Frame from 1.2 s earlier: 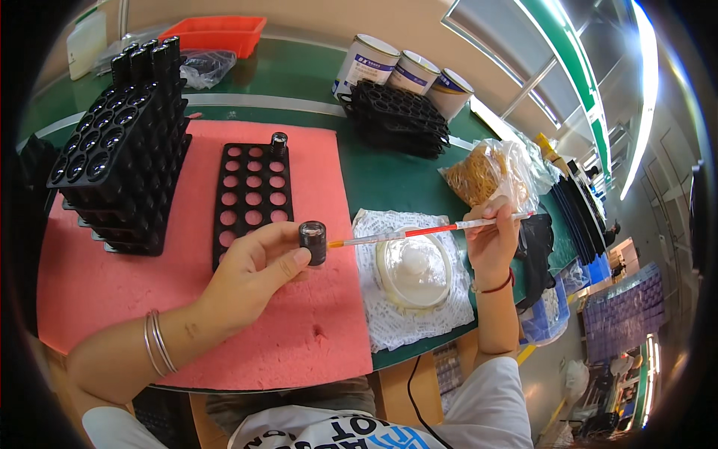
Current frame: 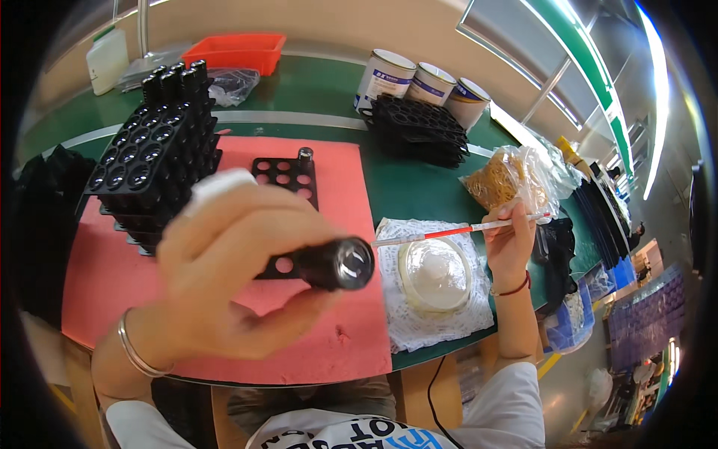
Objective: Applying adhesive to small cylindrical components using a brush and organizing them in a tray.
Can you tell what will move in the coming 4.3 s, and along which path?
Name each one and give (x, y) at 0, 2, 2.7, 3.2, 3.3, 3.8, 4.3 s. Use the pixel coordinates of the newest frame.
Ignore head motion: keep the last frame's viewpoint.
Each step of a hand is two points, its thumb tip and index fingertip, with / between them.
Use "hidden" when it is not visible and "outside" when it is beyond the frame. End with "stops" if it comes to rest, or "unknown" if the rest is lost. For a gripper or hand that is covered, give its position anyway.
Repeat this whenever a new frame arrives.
red-handled brush: (451, 232) (475, 213) (517, 253) (507, 249) (505, 249) (493, 248) (507, 237)
small black cylindrical component: (305, 158) (297, 154) (337, 292) (344, 288) (343, 288) (344, 289) (350, 279)
small white cloth: (221, 183) hidden (297, 258) (295, 259) (293, 260) (295, 261) hidden
left hand: (315, 280)/(321, 225) (303, 161)/(286, 152) (325, 303)/(333, 282) (331, 303)/(342, 278) (330, 303)/(342, 278) (331, 303)/(341, 281) (341, 302)/(340, 274)
right hand: (524, 204)/(507, 217) (529, 190)/(509, 201) (570, 246)/(539, 254) (569, 243)/(534, 253) (570, 241)/(534, 251) (563, 207)/(537, 228) (578, 217)/(548, 230)

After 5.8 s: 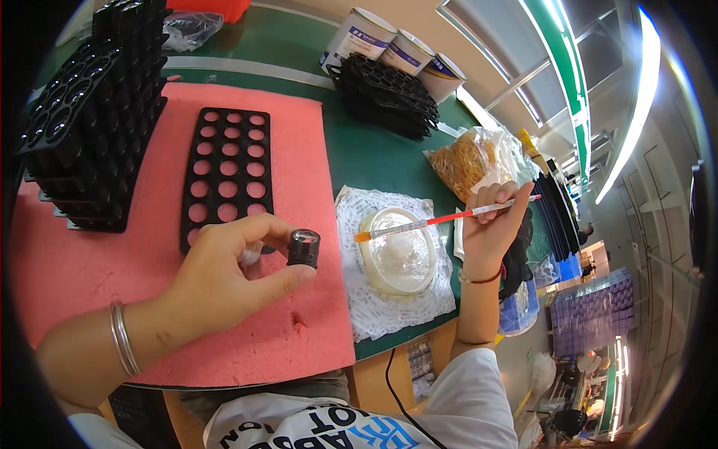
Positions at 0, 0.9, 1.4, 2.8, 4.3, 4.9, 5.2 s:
red-handled brush: (449, 218) (423, 228) (422, 222) (424, 220) (417, 226) (414, 237) (416, 230)
small black cylindrical component: (303, 249) (299, 241) (299, 239) (294, 234) (290, 242) (295, 247) (294, 241)
left hand: (304, 278)/(301, 248) (307, 269)/(291, 245) (306, 267)/(292, 242) (304, 262)/(291, 239) (304, 271)/(286, 245) (300, 278)/(280, 247) (308, 272)/(280, 246)
right hand: (530, 186)/(502, 202) (520, 201)/(490, 209) (517, 200)/(487, 207) (516, 203)/(490, 209) (507, 199)/(484, 208) (507, 213)/(480, 221) (508, 211)/(480, 217)

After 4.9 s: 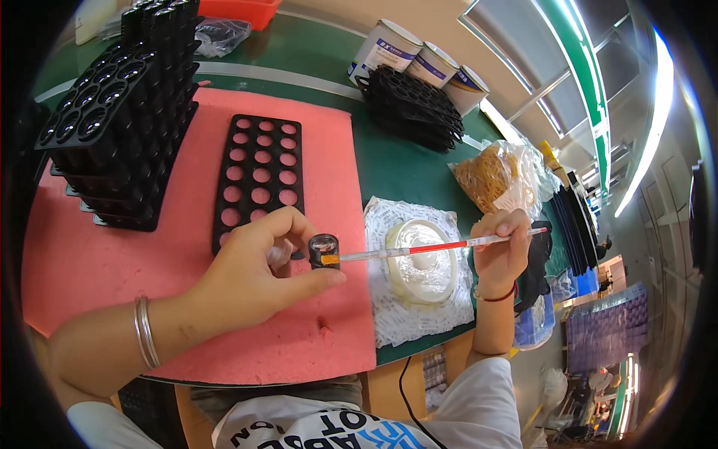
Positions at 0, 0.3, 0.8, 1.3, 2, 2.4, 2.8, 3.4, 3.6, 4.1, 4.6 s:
red-handled brush: (438, 247) (440, 240) (444, 231) (452, 222) (445, 228) (442, 230) (458, 214) (460, 211) (459, 213) (469, 216) (513, 215)
small black cylindrical component: (324, 253) (324, 247) (326, 243) (326, 244) (326, 246) (326, 246) (354, 278) (143, 29) (140, 28) hidden hidden
small white cloth: (278, 256) (277, 251) (277, 253) (280, 255) (281, 258) (281, 256) (272, 219) hidden hidden hidden hidden
left hand: (328, 282)/(309, 252) (336, 277)/(310, 251) (330, 267)/(325, 241) (326, 263)/(328, 237) (326, 265)/(328, 240) (325, 267)/(327, 241) (334, 289)/(337, 254) (138, 33)/(125, 25) (137, 39)/(124, 35) (183, 33)/(151, 29) (301, 195)/(244, 177)
right hand: (526, 226)/(501, 233) (527, 224)/(501, 229) (527, 216)/(503, 221) (533, 208)/(511, 216) (525, 206)/(503, 217) (526, 206)/(504, 219) (531, 201)/(512, 211) (530, 201)/(512, 209) (528, 202)/(510, 210) (533, 210)/(514, 217) (547, 227)/(530, 223)

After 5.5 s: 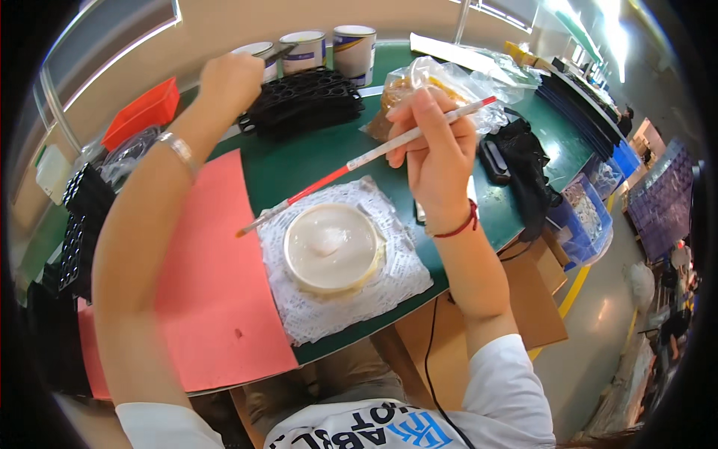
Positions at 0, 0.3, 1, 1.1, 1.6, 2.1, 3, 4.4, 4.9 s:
red-handled brush: (361, 161) (367, 151) (400, 142) (358, 147) (244, 283) (233, 260) (235, 261) (240, 263) (239, 265)
black perforated tray: (276, 55) (321, 85) (298, 89) stops
small white cloth: hidden hidden (208, 248) (239, 301) hidden hidden hidden hidden hidden
left hand: (243, 77)/(240, 79) (309, 86)/(292, 86) (259, 271)/(253, 273) (280, 324)/(281, 319) (271, 356)/(283, 348) (257, 316)/(264, 324) (255, 317)/(263, 323) (259, 311)/(269, 323) (257, 310)/(268, 322)
right hand: (427, 98)/(394, 119) (419, 93)/(391, 113) (478, 109)/(444, 133) (412, 197)/(395, 182) (271, 341)/(237, 317) (532, 280)/(564, 267) (466, 356)/(466, 361) (440, 361)/(464, 376) (443, 364)/(471, 373)

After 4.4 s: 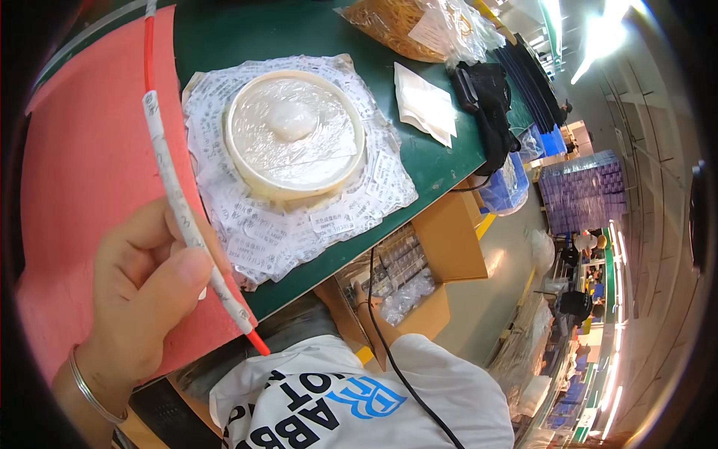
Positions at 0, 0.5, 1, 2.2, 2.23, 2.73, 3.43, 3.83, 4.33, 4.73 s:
red-handled brush: (159, 146) (156, 150) (163, 159) (172, 147) (174, 145) (163, 146) (49, 87) hidden hidden hidden
plastic-wrapped stack of black trays: hidden hidden hidden (408, 288) (413, 290) (456, 281) (572, 240) (124, 71) (91, 49) hidden
yellow rubber band: hidden hidden hidden hidden hidden (455, 263) (581, 261) hidden hidden hidden
left hand: (201, 248)/(215, 267) (196, 245)/(212, 264) (206, 251)/(219, 264) (226, 255)/(218, 284) (228, 256)/(221, 284) (205, 238)/(215, 256) (91, 232)/(110, 260) unknown
right hand: (355, 284)/(380, 301) (358, 287)/(386, 298) (352, 289)/(384, 296) (414, 295)/(436, 282) (417, 296)/(440, 283) (478, 297)/(497, 263) (640, 322)/(660, 185) unknown

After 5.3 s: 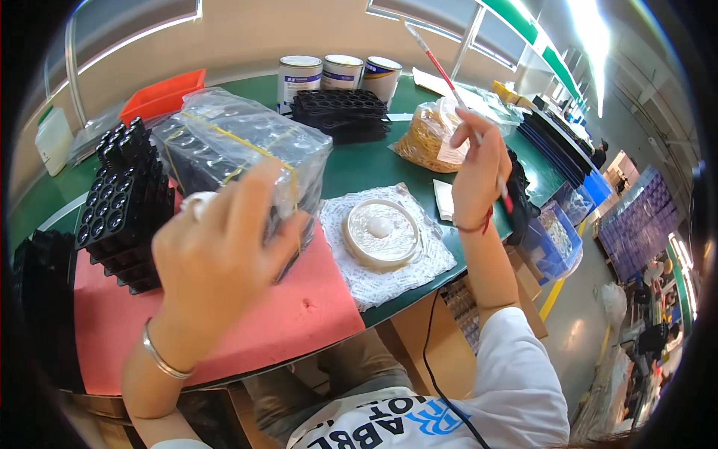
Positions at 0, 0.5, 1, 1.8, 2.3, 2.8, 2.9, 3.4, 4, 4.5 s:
red-handled brush: (467, 114) (414, 162) (395, 174) (383, 189) (385, 185) hidden hidden hidden (340, 191) hidden
yellow rubber band: (269, 155) (283, 175) (244, 189) (252, 192) (255, 190) (248, 180) (248, 178) (262, 158) (236, 103) hidden
small white cloth: (196, 202) (174, 185) (138, 199) hidden hidden (149, 176) (153, 175) (157, 178) (167, 174) (170, 174)
left hand: (290, 221)/(269, 186) (249, 205)/(242, 178) (208, 222)/(209, 196) (214, 213)/(209, 189) (232, 212)/(208, 166) (236, 219)/(211, 171) (238, 216)/(212, 170) (240, 217)/(212, 174) (229, 224)/(207, 181) (236, 220)/(214, 180)
right hand: (490, 133)/(454, 121) (445, 116)/(434, 141) (400, 135)/(402, 158) (403, 143)/(409, 168) (405, 138)/(408, 155) (296, 212)/(282, 177) (287, 205)/(265, 155) (322, 188)/(285, 157) (276, 109)/(276, 99) (277, 114)/(277, 113)

